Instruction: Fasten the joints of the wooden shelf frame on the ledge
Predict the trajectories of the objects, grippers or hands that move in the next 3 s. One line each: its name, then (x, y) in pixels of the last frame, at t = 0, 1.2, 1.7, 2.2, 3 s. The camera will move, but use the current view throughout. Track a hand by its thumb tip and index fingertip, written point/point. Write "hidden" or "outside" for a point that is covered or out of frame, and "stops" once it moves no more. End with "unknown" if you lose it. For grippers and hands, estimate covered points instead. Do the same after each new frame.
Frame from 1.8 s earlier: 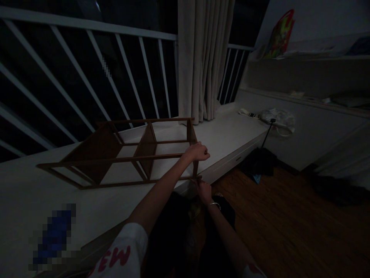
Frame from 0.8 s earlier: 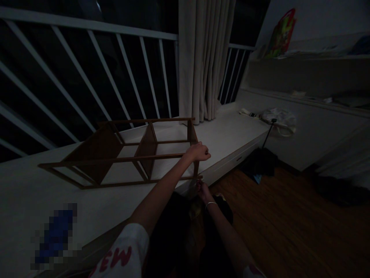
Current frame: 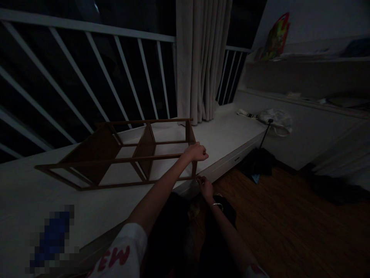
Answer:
right hand: (199, 179)/(200, 181) (197, 182)/(196, 181) (197, 181)/(194, 181) (196, 180)/(194, 182) (190, 206)/(187, 209)

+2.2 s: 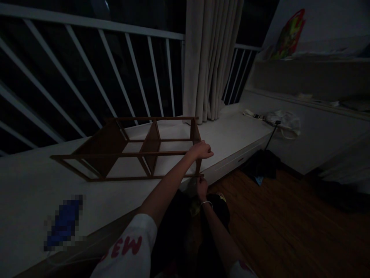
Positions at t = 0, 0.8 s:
right hand: (199, 177)/(198, 179) (193, 201)/(189, 205)

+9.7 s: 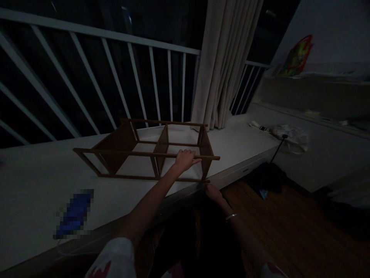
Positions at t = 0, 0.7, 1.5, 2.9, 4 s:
wooden three-tier shelf frame: (159, 151) (153, 152) (152, 150) (156, 152) (151, 143)
left hand: (201, 159)/(194, 156) (199, 160)/(190, 158) (195, 160)/(190, 157) (153, 164)/(153, 162) (148, 131)/(150, 137)
right hand: (206, 189)/(205, 188) (207, 183)/(206, 185) (206, 187)/(207, 192) (201, 172)/(202, 174) (206, 149)/(210, 153)

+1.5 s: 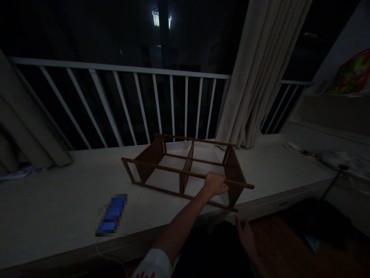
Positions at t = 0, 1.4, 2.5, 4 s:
wooden three-tier shelf frame: (186, 169) (186, 170) (185, 162) (160, 158)
left hand: (229, 187)/(223, 182) (184, 182)/(183, 180) (185, 152)/(186, 157) (163, 133)/(162, 138)
right hand: (238, 219)/(238, 226) (231, 200)/(232, 201) (241, 176)/(245, 180) (212, 149)/(219, 156)

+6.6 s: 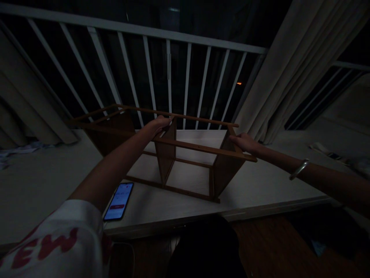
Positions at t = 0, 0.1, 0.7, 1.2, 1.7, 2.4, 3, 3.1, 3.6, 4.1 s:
left hand: (173, 119)/(171, 122) (173, 119)/(171, 122) (173, 119)/(171, 123) (174, 110)/(172, 105) (241, 131)/(249, 130) (250, 133)/(250, 132) (246, 143)/(246, 135) (245, 144)/(245, 136) stops
right hand: (229, 138)/(232, 146) (229, 138)/(232, 146) (230, 137)/(233, 146) (231, 137)/(234, 145) (233, 137)/(234, 142) (257, 138)/(264, 145) (258, 140)/(262, 149) (258, 139)/(261, 149) (259, 139)/(263, 150) (265, 142)/(265, 154)

